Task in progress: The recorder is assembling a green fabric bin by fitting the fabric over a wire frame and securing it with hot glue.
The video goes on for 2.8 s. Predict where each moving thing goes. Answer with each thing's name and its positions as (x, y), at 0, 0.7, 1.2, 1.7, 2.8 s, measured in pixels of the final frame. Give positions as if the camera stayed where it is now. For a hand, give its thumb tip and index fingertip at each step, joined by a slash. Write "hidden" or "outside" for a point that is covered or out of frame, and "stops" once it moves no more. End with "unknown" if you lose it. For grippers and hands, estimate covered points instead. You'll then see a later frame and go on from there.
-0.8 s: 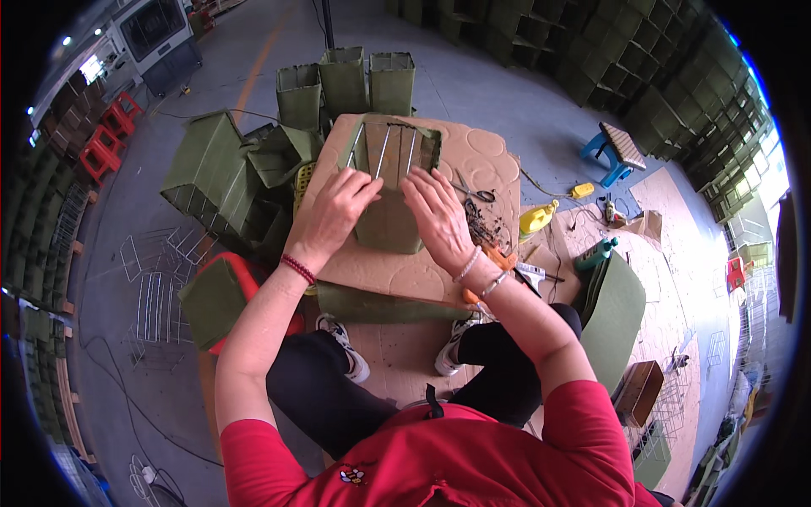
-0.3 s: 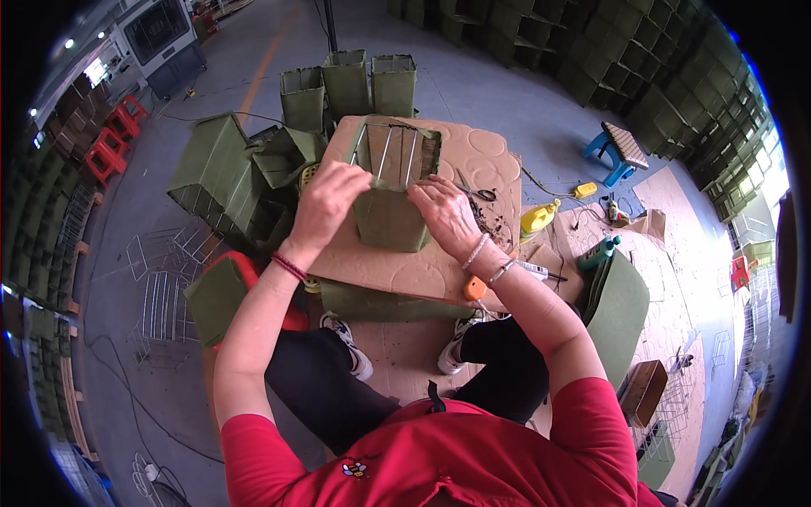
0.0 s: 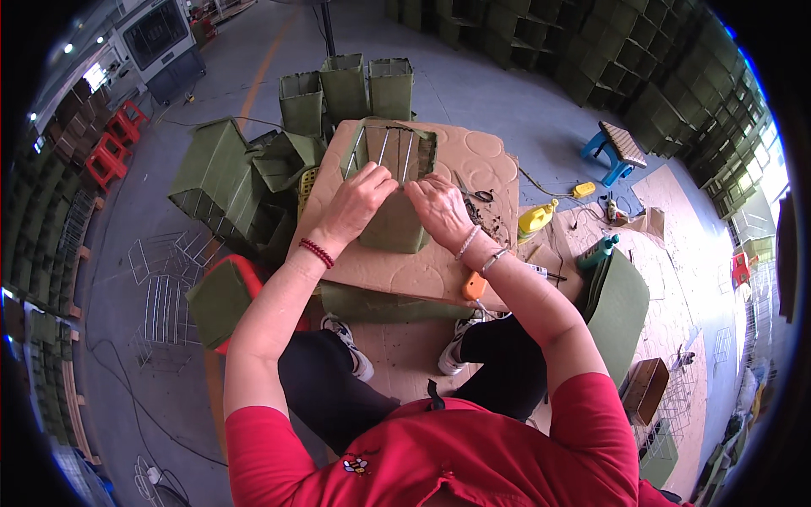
left hand: (384, 197)/(393, 185) (338, 180)/(349, 169) (343, 196)/(354, 187) (401, 216)/(400, 202) (393, 191)/(390, 190)
right hand: (415, 203)/(413, 195) (370, 211)/(375, 191) (393, 216)/(389, 200) (432, 189)/(419, 173) (432, 189)/(423, 179)

